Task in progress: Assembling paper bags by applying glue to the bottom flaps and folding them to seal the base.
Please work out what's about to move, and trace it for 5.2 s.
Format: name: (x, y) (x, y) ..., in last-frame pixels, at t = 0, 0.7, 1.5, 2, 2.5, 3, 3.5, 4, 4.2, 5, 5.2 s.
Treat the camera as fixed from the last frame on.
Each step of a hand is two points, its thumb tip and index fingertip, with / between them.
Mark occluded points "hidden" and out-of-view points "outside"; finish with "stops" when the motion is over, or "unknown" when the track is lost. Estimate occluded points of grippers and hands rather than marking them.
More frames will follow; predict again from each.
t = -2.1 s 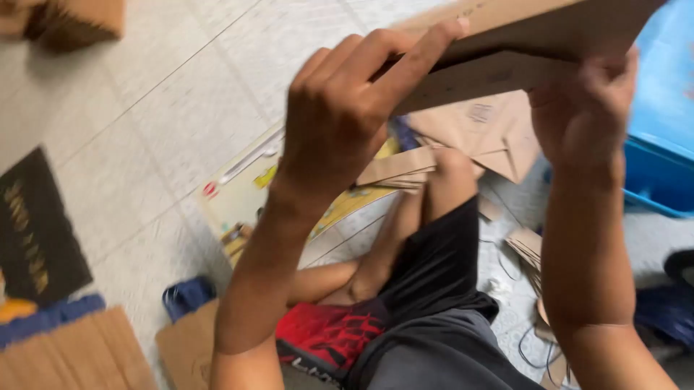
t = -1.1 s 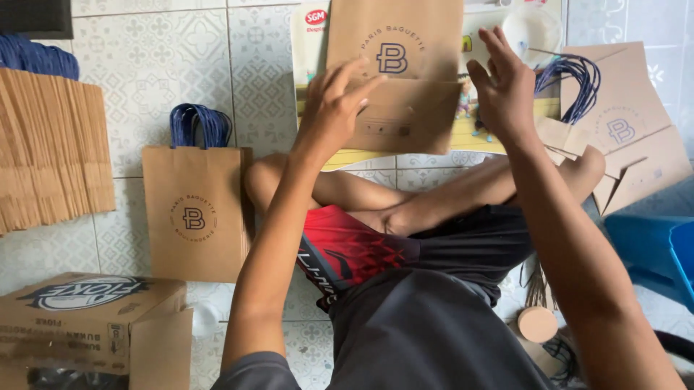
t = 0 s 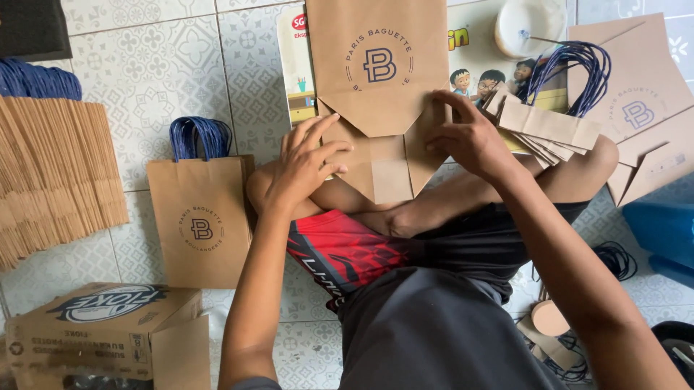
brown Paris Baguette paper bag: (380, 92) (380, 85) (394, 92) (401, 83) (409, 82) stops
thin glue applicator stick: (548, 40) (548, 40) (548, 40) (548, 40) (548, 40) (548, 40) (548, 41) (552, 18) (549, 19) (534, 21) (547, 20)
left hand: (347, 170)/(350, 145) (374, 138)/(354, 104) (357, 127)/(357, 128) (361, 125)/(356, 126) (359, 127)/(350, 108) (349, 136)/(329, 102) (344, 141)/(338, 112) (342, 142)/(339, 114) (340, 143)/(339, 115) (340, 143)/(339, 115) (333, 142)/(333, 112)
right hand: (429, 141)/(423, 137) (399, 127)/(412, 86) (449, 116)/(443, 107) (375, 154)/(367, 143) (373, 153)/(376, 145) (455, 110)/(448, 90) (564, 48)/(569, 37) (574, 22)/(578, 14) (570, 25)/(573, 17) (548, 27)/(551, 22) (575, 29)/(576, 25)

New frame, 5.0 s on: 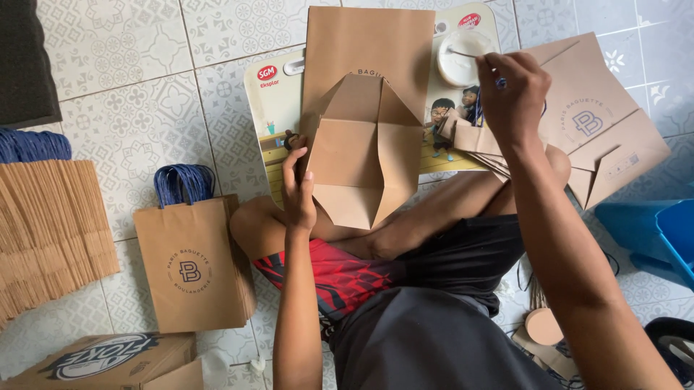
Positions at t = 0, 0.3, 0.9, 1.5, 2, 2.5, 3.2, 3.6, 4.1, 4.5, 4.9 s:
thin glue applicator stick: (470, 55) (481, 54) (345, 147) (326, 148) (327, 157) (334, 132) (336, 163) (336, 158) (329, 174) (339, 138) (345, 150)
left hand: (309, 177)/(306, 150) (303, 176)/(301, 149) (297, 168)/(296, 138) (297, 167)/(300, 140) (297, 167)/(301, 141) (295, 166)/(306, 140) stops
right hand: (481, 61)/(483, 56) (505, 60)/(505, 57) (366, 145)/(368, 142) (352, 150)/(347, 140) (346, 156)/(343, 156) (354, 136)/(364, 143) (359, 177)/(370, 176) (359, 170)/(367, 171) (350, 177)/(364, 183) (358, 147)/(370, 153) (368, 166)/(378, 167)

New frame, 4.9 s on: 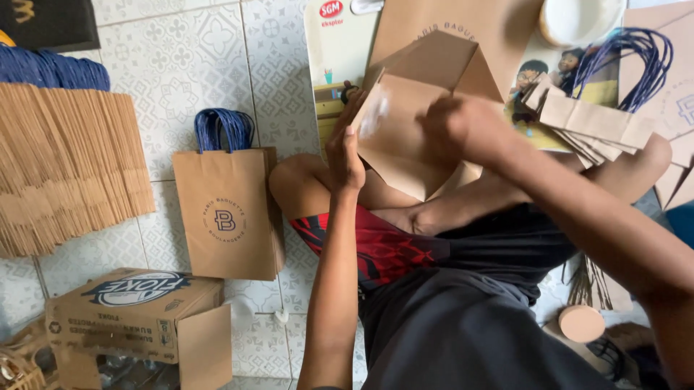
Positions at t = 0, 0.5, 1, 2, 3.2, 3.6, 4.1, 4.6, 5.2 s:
brown Paris Baguette paper bag: (439, 74) (437, 71) (436, 72) (438, 74) (442, 80) (440, 83) (394, 96) stops
thin glue applicator stick: (406, 112) (413, 95) (401, 123) (400, 106) (409, 140) (508, 155) (465, 171) (426, 134) (428, 133)
left hand: (350, 127)/(369, 96) (349, 126)/(367, 95) (350, 126)/(368, 96) (352, 127)/(369, 96) (363, 128)/(379, 97) (381, 150)/(395, 120) (412, 166)/(395, 142) stops
right hand: (427, 133)/(437, 135) (434, 109)/(448, 119) (423, 137)/(437, 141) (418, 129)/(428, 133) (425, 155)/(442, 159) (534, 174)/(533, 163) (485, 191)/(484, 185) (444, 151)/(451, 163) (445, 154)/(447, 156)

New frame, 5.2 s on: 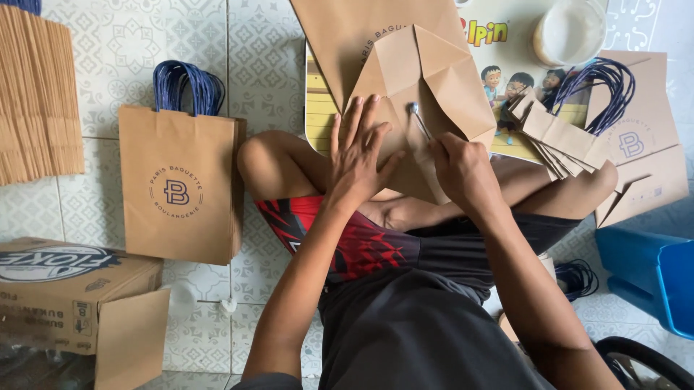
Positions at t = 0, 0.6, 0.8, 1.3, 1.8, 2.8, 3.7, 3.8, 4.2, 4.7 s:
brown Paris Baguette paper bag: (396, 78) (398, 79) (397, 80) (397, 80) (398, 76) (379, 141) (397, 143) (397, 146) (392, 148) (389, 150)
thin glue applicator stick: (423, 125) (447, 156) (434, 149) (436, 159) (425, 116) (463, 164) (452, 146) (446, 149) (436, 131) (399, 111)
left hand: (403, 154)/(389, 126) (404, 152)/(389, 126) (405, 153)/(389, 125) (404, 151)/(389, 126) (403, 153)/(391, 124) (407, 143)/(408, 122) (366, 90)/(369, 88) (372, 96)/(379, 85) (373, 87)/(373, 84) (372, 96)/(370, 96)
right hand: (437, 148)/(437, 151) (462, 179)/(459, 170) (445, 175)/(444, 163) (453, 183)/(448, 175) (438, 138)/(436, 134) (479, 182)/(479, 175) (473, 163)/(473, 156) (468, 165)/(467, 156) (458, 147)/(457, 140) (414, 129)/(412, 128)

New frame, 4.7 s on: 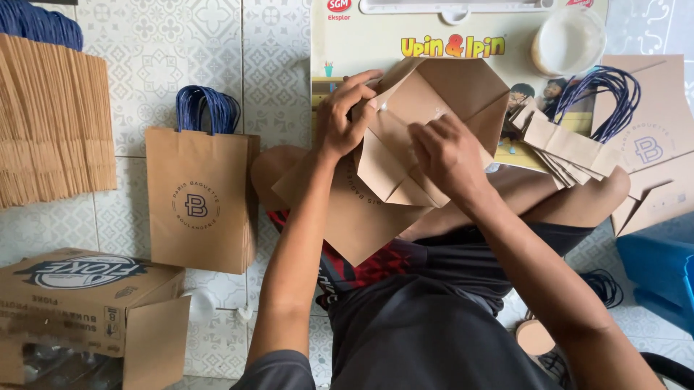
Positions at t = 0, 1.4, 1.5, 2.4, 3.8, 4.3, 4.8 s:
brown Paris Baguette paper bag: (393, 157) (408, 158) (406, 157) stops
thin glue applicator stick: (400, 119) (430, 109) (415, 113) (418, 116) (410, 128) (426, 120) (448, 99)
left hand: (373, 107)/(372, 107) (391, 89)/(397, 83) (388, 88)/(396, 81) (387, 88)/(392, 81) (393, 88)/(393, 84) (392, 91)/(392, 88) (394, 92)/(391, 90)
right hand: (415, 136)/(413, 135) (440, 129)/(434, 135) (429, 133)/(423, 137) (435, 139)/(431, 129) (428, 148)/(423, 143) (440, 144)/(435, 135) (458, 126)/(455, 127)

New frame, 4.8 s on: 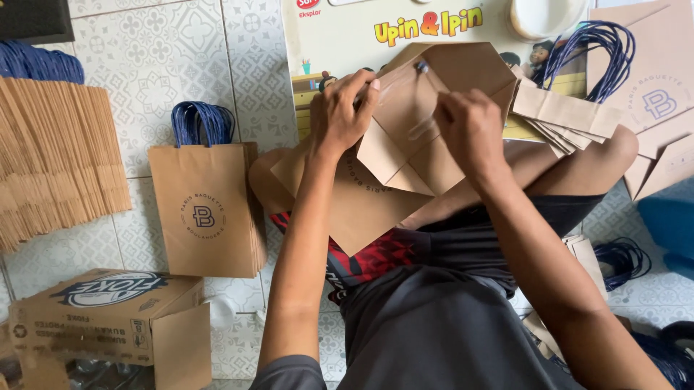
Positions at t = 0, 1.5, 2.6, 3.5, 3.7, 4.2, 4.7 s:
brown Paris Baguette paper bag: (390, 146) (405, 143) (373, 142) (384, 80) (383, 74) (395, 78) (395, 79)
thin glue applicator stick: (433, 85) (484, 165) (455, 74) (486, 144) (561, 63) (559, 30) (574, 18)
left hand: (373, 84)/(373, 83) (396, 104)/(422, 83) (407, 198)/(420, 199) (353, 111)/(321, 80) (351, 118)/(349, 102) (355, 122)/(351, 90) (357, 123)/(347, 88)
right hand: (446, 111)/(442, 112) (504, 166)/(504, 163) (474, 88)/(476, 79) (499, 154)/(495, 158) (583, 79)/(584, 86) (581, 35)/(580, 30) (601, 28)/(594, 40)

